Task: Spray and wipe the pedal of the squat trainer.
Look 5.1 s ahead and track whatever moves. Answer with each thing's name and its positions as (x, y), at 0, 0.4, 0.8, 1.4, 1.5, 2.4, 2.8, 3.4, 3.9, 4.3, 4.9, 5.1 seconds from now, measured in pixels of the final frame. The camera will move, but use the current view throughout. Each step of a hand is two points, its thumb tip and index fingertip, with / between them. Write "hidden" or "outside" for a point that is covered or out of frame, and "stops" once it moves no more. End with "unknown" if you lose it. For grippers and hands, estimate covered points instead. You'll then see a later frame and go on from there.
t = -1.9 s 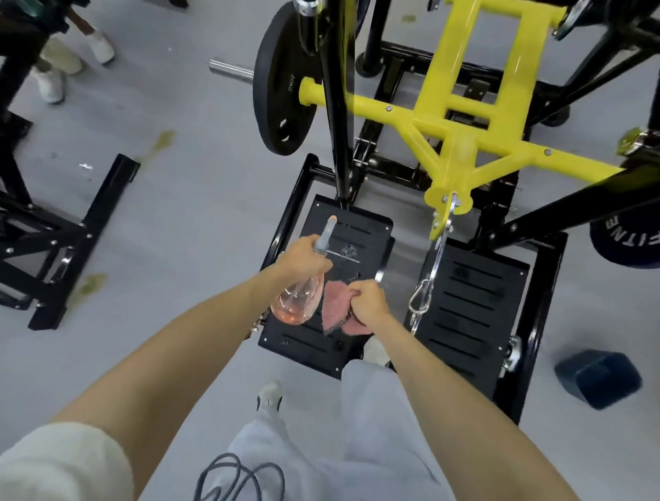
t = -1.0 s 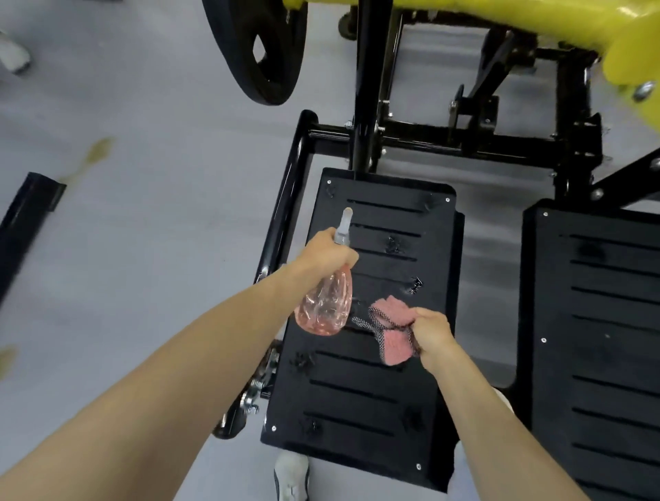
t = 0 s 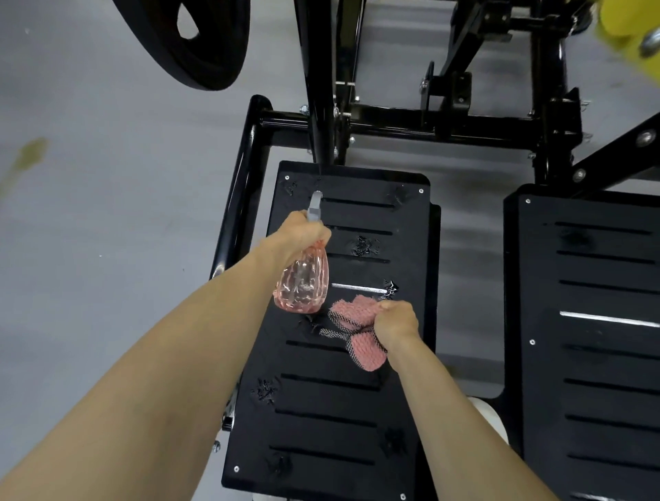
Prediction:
clear pink spray bottle: (303, 274) (326, 311) (305, 377) (308, 498) outside outside outside (507, 481) (508, 475) stops
pink cleaning cloth: (360, 330) (378, 366) (390, 420) outside outside outside outside outside outside outside (285, 439) (304, 419)
left hand: (322, 246)/(324, 230) (335, 279)/(333, 267) (327, 348)/(330, 335) (332, 449)/(331, 432) (315, 461)/(313, 439) outside outside/(383, 450) outside/(520, 482) (486, 489)/(485, 421) (382, 469)/(371, 469) (278, 465)/(281, 441) (263, 425)/(251, 410)
right hand: (388, 318)/(375, 303) (400, 346)/(380, 349) (409, 403)/(396, 405) (408, 478)/(407, 473) (410, 485)/(405, 484) outside outside outside outside/(433, 490) outside/(398, 482) (311, 425)/(298, 418) (363, 431)/(350, 410)

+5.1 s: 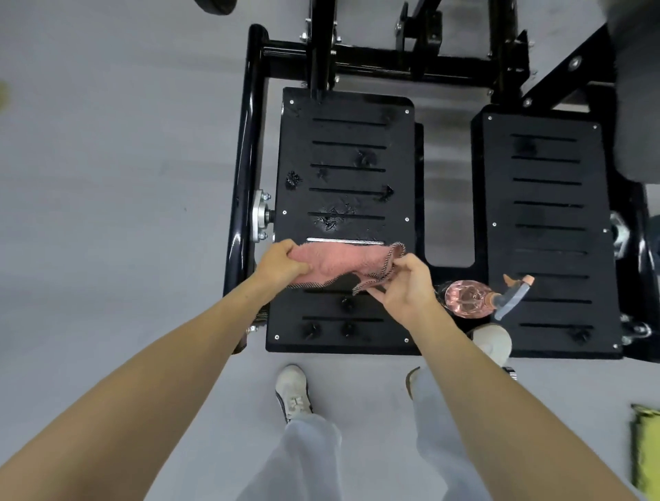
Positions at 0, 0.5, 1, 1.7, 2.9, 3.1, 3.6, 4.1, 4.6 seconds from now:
pink cleaning cloth: (342, 262) (358, 275) (355, 293) (354, 267) (378, 259) (377, 244) (379, 256) (370, 222) (406, 218)
left hand: (312, 271)/(300, 265) (308, 237)/(307, 247) (305, 274)/(309, 255) (344, 222)/(342, 238) (373, 247)/(372, 243) (369, 264)/(364, 215) (381, 241)/(371, 229) (374, 198)/(363, 210) (401, 166)/(415, 176)
right hand: (388, 259)/(375, 253) (422, 265)/(407, 271) (399, 256)/(390, 269) (383, 281)/(398, 278) (374, 232)/(362, 242) (372, 240)/(363, 238) (394, 235)/(377, 227) (396, 249)/(392, 238) (451, 238)/(409, 245)

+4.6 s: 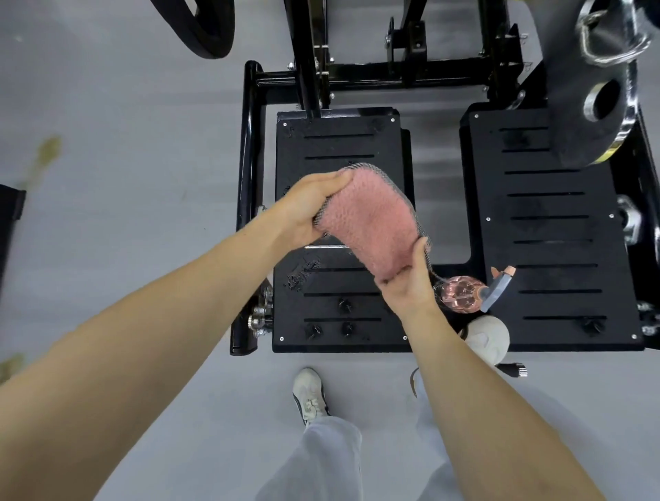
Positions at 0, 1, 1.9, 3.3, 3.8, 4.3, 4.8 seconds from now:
pink cleaning cloth: (371, 220) (361, 234) (341, 271) (290, 226) (298, 193) (315, 165) (302, 150)
left hand: (351, 176)/(365, 183) (356, 230)/(351, 239) (327, 253)/(321, 244) (287, 213)/(299, 215) (297, 182)/(300, 182) (315, 147)/(311, 157) (301, 139)/(297, 140)
right hand: (419, 236)/(388, 246) (374, 222)/(343, 237) (357, 261)/(359, 259) (286, 222)/(282, 211) (311, 191)/(301, 176) (346, 161)/(343, 164) (342, 172)/(349, 159)

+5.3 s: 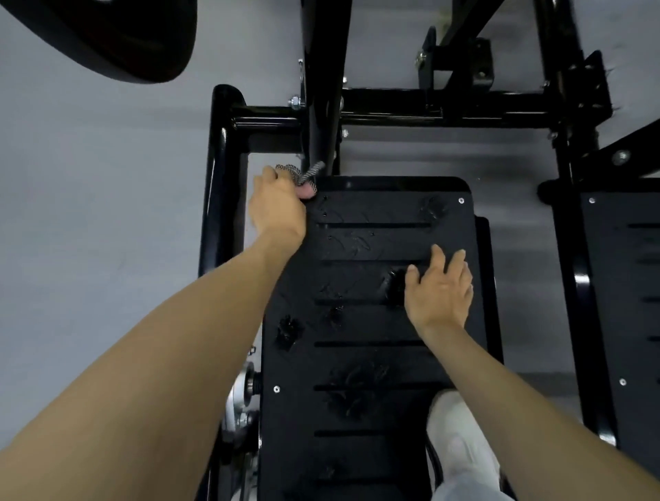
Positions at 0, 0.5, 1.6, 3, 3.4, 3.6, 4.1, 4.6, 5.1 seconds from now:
pink cleaning cloth: (299, 186) (299, 185) (469, 199) (376, 234) (373, 223) (332, 179) (474, 175) (467, 228) (453, 229)
left hand: (281, 196)/(281, 176) (284, 208)/(282, 178) (452, 204)/(462, 184) (371, 229)/(368, 217) (351, 245)/(371, 213) (322, 200)/(322, 169) (481, 181)/(470, 182) (453, 232)/(475, 215) (423, 235)/(454, 210)
right hand: (416, 264)/(442, 242) (417, 249)/(442, 229) (459, 291)/(474, 247) (444, 296)/(465, 252) (448, 295)/(466, 252) (449, 294)/(466, 250) (452, 296)/(467, 251) (471, 292)/(473, 266) (462, 315)/(468, 283)

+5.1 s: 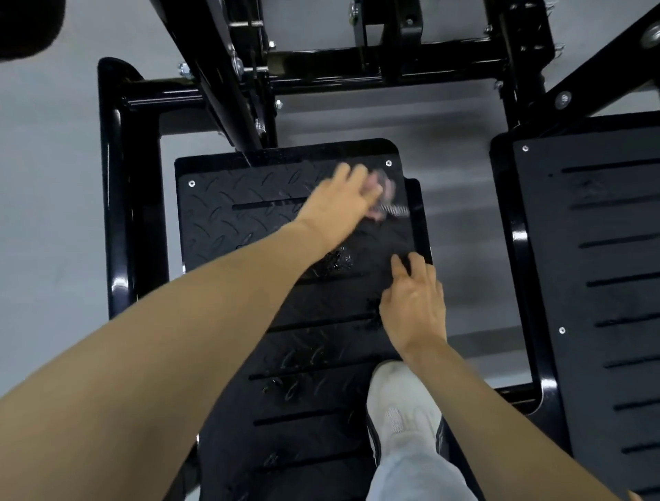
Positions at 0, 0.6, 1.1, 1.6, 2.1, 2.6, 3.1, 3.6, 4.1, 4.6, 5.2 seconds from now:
pink cleaning cloth: (378, 195) (347, 201) (309, 196) (284, 197) (269, 215) (225, 222) (215, 216) (230, 210) (245, 218) (345, 221) (384, 198)
left hand: (349, 206)/(378, 175) (325, 226)/(341, 187) (296, 222)/(305, 182) (260, 238)/(282, 187) (250, 255)/(266, 199) (204, 256)/(217, 204) (198, 248)/(207, 201) (227, 242)/(219, 208) (224, 252)/(226, 201) (321, 225)/(340, 191) (356, 221)/(370, 180)
right hand: (394, 285)/(400, 250) (384, 295)/(395, 255) (375, 288)/(386, 246) (364, 292)/(372, 245) (360, 300)/(365, 252) (352, 299)/(356, 251) (348, 297)/(355, 251) (358, 297)/(363, 250) (361, 295)/(366, 248) (385, 302)/(400, 259) (425, 305)/(418, 289)

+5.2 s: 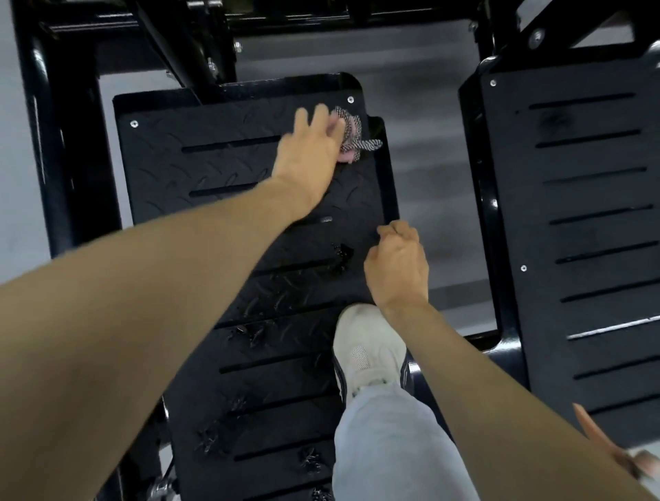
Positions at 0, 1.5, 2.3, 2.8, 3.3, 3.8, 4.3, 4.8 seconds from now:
pink cleaning cloth: (345, 136) (210, 179) (235, 271) (232, 304) (243, 300) (274, 274) (328, 263) (361, 299)
left hand: (317, 162)/(330, 117) (176, 213)/(200, 163) (195, 291)/(233, 248) (185, 333)/(224, 291) (212, 325)/(241, 278) (241, 286)/(276, 248) (299, 269)/(332, 238) (327, 302)/(368, 275)
right hand: (388, 245)/(383, 232) (330, 258)/(361, 222) (276, 266)/(285, 230) (273, 278)/(286, 232) (279, 277)/(286, 234) (334, 272)/(353, 238) (358, 279)/(368, 271) (385, 326)/(396, 299)

